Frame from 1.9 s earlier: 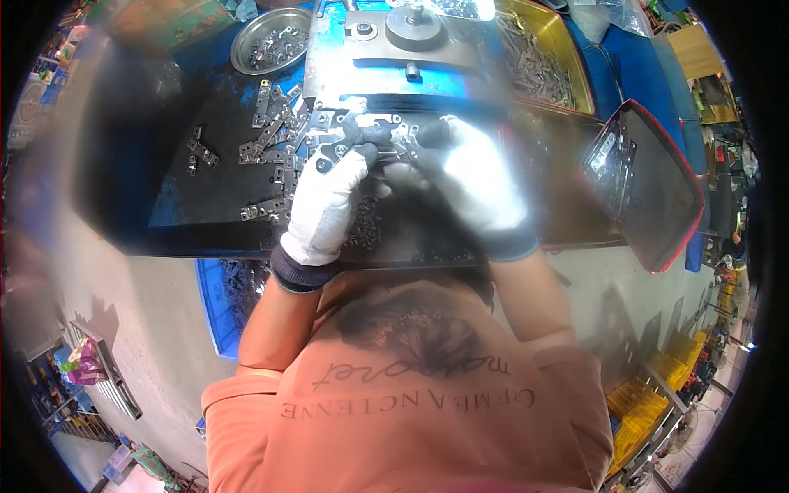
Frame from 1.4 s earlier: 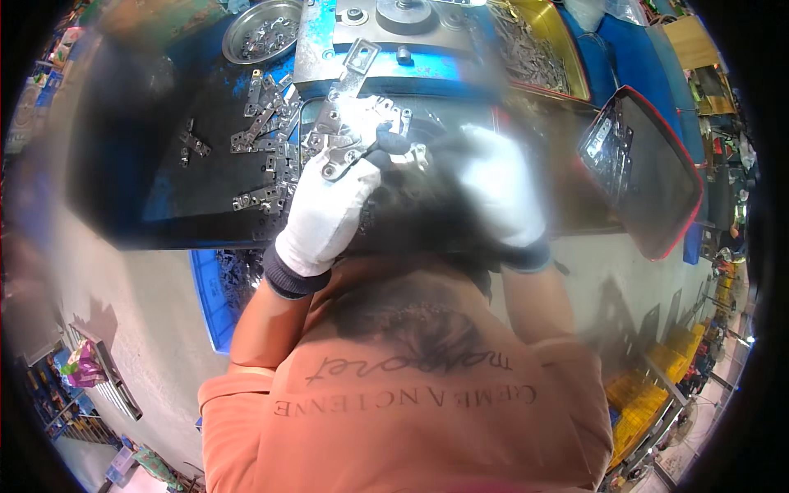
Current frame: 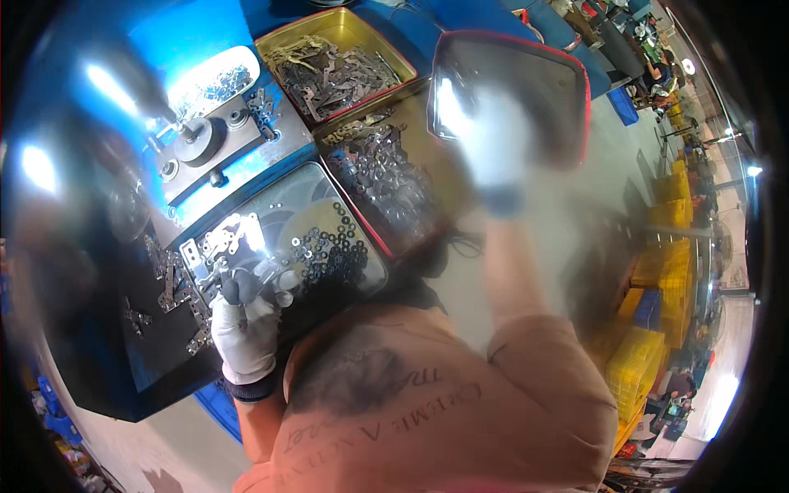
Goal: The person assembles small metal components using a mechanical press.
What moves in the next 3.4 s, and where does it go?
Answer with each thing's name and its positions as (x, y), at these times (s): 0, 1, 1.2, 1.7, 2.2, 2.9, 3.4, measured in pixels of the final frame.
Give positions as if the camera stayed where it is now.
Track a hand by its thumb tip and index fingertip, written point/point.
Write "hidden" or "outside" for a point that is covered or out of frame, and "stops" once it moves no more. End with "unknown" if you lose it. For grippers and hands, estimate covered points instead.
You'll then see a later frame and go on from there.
metal hinge assembly with link arms: (216, 274) (188, 280) (193, 274) (190, 273) (194, 274) (151, 195) (151, 187)
flat metal mounting plate: hidden hidden hidden (252, 242) (250, 243) (195, 170) (199, 167)
left hand: (225, 278)/(263, 285) (201, 281)/(229, 269) (205, 271)/(234, 248) (207, 267)/(226, 257) (207, 269)/(227, 244) (166, 183)/(168, 145) (147, 186)/(152, 153)
right hand: (458, 123)/(467, 109) (428, 147)/(421, 138) (387, 153)/(379, 153) (252, 251)/(245, 249) (250, 249)/(254, 255) (198, 161)/(192, 157) (203, 155)/(201, 151)

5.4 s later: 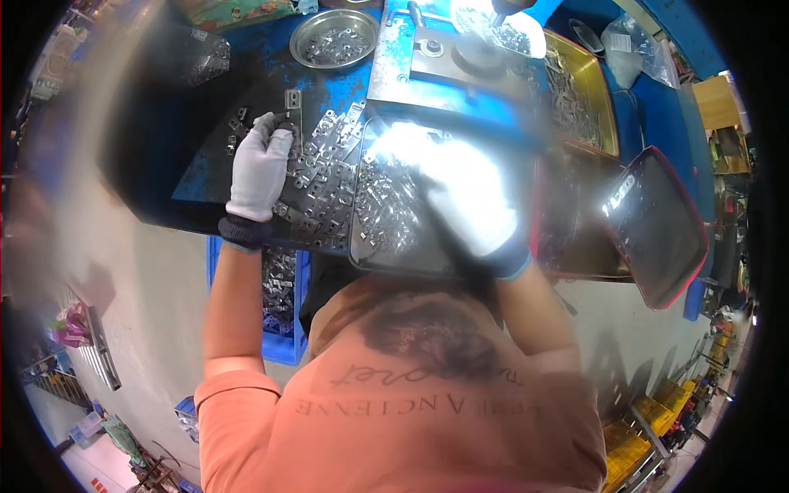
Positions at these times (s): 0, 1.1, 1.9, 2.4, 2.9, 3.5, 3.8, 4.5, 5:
metal hinge bracket with square end: (293, 121) (458, 183) (436, 181) (461, 187) (455, 190) (393, 161) (397, 142) (458, 143) (480, 42)
left hand: (286, 130)/(285, 120) (447, 208)/(451, 181) (428, 195)/(430, 195) (455, 219)/(460, 201) (442, 222)/(450, 199) (379, 182)/(378, 168) (389, 168)/(389, 154) (449, 162)/(447, 151) (480, 52)/(475, 57)
right hand: (436, 186)/(432, 172) (466, 212)/(462, 186) (489, 203)/(490, 187) (480, 220)/(476, 199) (464, 221)/(460, 200) (441, 157)/(437, 149) (434, 162)/(427, 152) (471, 160)/(467, 161) (537, 51)/(514, 50)

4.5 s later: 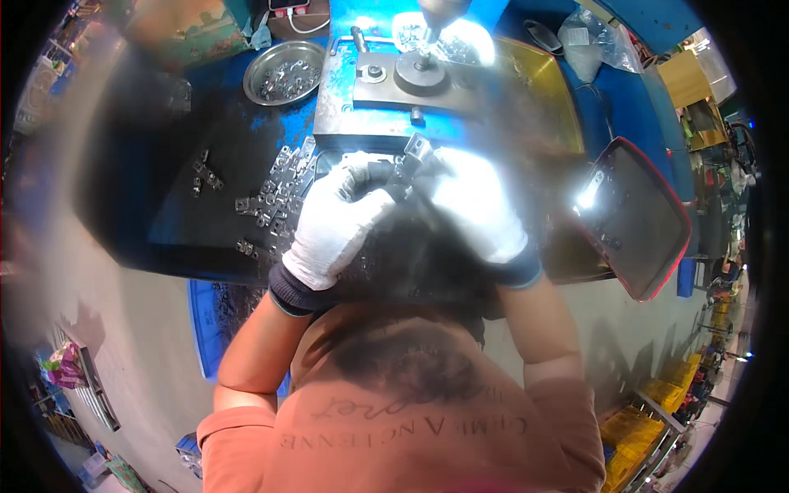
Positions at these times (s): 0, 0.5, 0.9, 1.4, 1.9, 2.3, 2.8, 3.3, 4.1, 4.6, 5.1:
metal hinge bracket with square end: (406, 168) (418, 60) (420, 59) (420, 54) (420, 55) (420, 51) (422, 56) (414, 98) (342, 179) (367, 173) (336, 180)
short metal link: hidden hidden hidden hidden hidden hidden hidden hidden (362, 169) (388, 166) (351, 165)
left hand: (397, 189)/(396, 177) (420, 70)/(417, 76) (418, 67)/(414, 76) (413, 67)/(404, 78) (412, 74)/(403, 83) (408, 71)/(399, 78) (412, 72)/(405, 77) (401, 112)/(400, 115) (377, 203)/(377, 189) (408, 197)/(406, 174) (365, 197)/(373, 188)
right hand: (419, 184)/(417, 185) (476, 59)/(453, 63) (459, 57)/(440, 70) (457, 51)/(449, 64) (462, 54)/(456, 65) (468, 48)/(462, 62) (451, 55)/(454, 67) (453, 105)/(442, 115) (398, 219)/(393, 205) (418, 213)/(423, 194) (435, 235)/(432, 217)

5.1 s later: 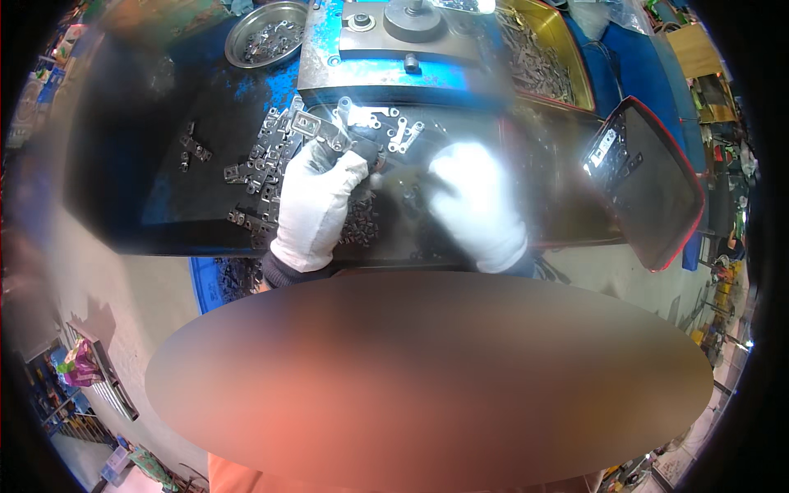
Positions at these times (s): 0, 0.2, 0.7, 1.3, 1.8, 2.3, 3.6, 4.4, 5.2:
metal hinge bracket with square end: (325, 136) (321, 131) (366, 154) (402, 158) (396, 118) (379, 106) (400, 5) outside (270, 99)
long bent metal link arm: hidden hidden hidden hidden hidden hidden (457, 8) outside (329, 92)
short metal link: (341, 118) (338, 118) (375, 127) (421, 141) (410, 110) (396, 96) hidden hidden (278, 83)
left hand: (359, 153)/(368, 142) (357, 150)/(365, 134) (405, 171)/(407, 162) (434, 184)/(430, 172) (433, 136)/(430, 131) (409, 124)/(412, 106) (393, 29)/(400, 26) outside (262, 106)/(278, 94)
right hand: (439, 192)/(434, 173) (422, 196)/(422, 183) (426, 190)/(430, 170) (495, 177)/(486, 160) (511, 73)/(511, 71) (513, 154)/(487, 133) (459, 31)/(453, 28) outside (413, 180)/(404, 171)

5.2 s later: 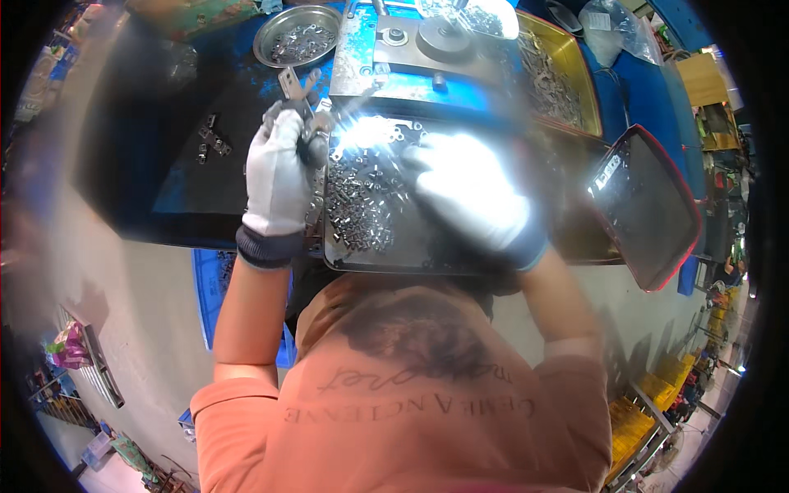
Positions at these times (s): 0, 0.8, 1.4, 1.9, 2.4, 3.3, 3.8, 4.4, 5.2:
metal hinge bracket with square end: (300, 101) (360, 125) (378, 133) (380, 140) (340, 131) (420, 171) (407, 168) (427, 162) (416, 141)
long bent metal link arm: (357, 101) (436, 138) (456, 137) (452, 137) (417, 153) (445, 245) (439, 240) (450, 230) hidden
short metal link: (309, 86) (375, 120) (391, 127) (392, 133) hidden hidden hidden hidden hidden
left hand: (292, 108)/(308, 97) (387, 154)/(386, 129) (421, 159)/(411, 136) (418, 160)/(413, 144) (381, 163)/(376, 135) (421, 201)/(428, 205) (414, 200)/(415, 190) (437, 190)/(437, 180) (429, 173)/(433, 166)
right hand: (430, 191)/(422, 183) (438, 188)/(438, 172) (442, 174)/(439, 156) (443, 172)/(449, 140) (436, 206)/(434, 187) (449, 205)/(444, 184) (506, 203)/(506, 186) (467, 188)/(467, 180) (446, 217)/(453, 205)

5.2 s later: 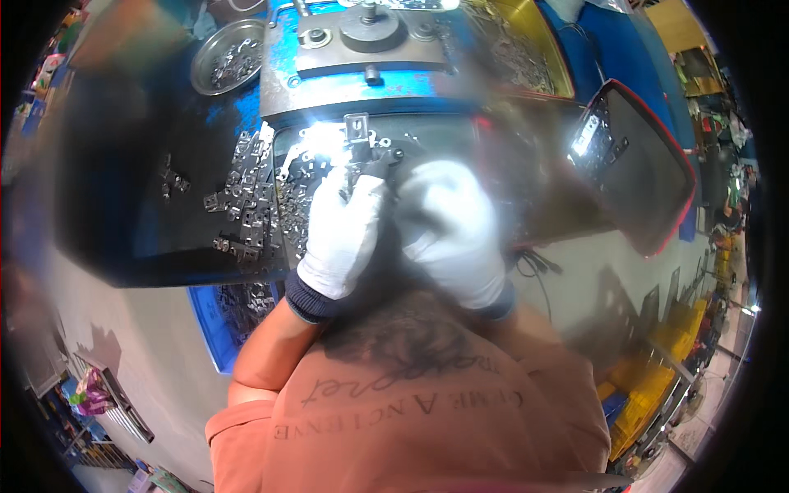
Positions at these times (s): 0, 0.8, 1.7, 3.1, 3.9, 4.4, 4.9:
metal hinge bracket with square end: (359, 145) (368, 151) (350, 143) (360, 165) (361, 89) (363, 18) (367, 15)
long bent metal link arm: hidden (424, 218) (407, 201) hidden hidden (383, 36) (384, 36)
left hand: (377, 177)/(383, 168) (381, 179)/(384, 179) (370, 173)/(372, 167) (394, 205)/(398, 181) (360, 91)/(373, 78) (351, 20)/(353, 28) (347, 19)/(348, 30)
right hand: (403, 221)/(407, 208) (497, 184)/(504, 178) (459, 156)/(464, 138) (408, 226)/(401, 168) (417, 94)/(402, 87) (409, 20)/(401, 31) (407, 19)/(399, 29)

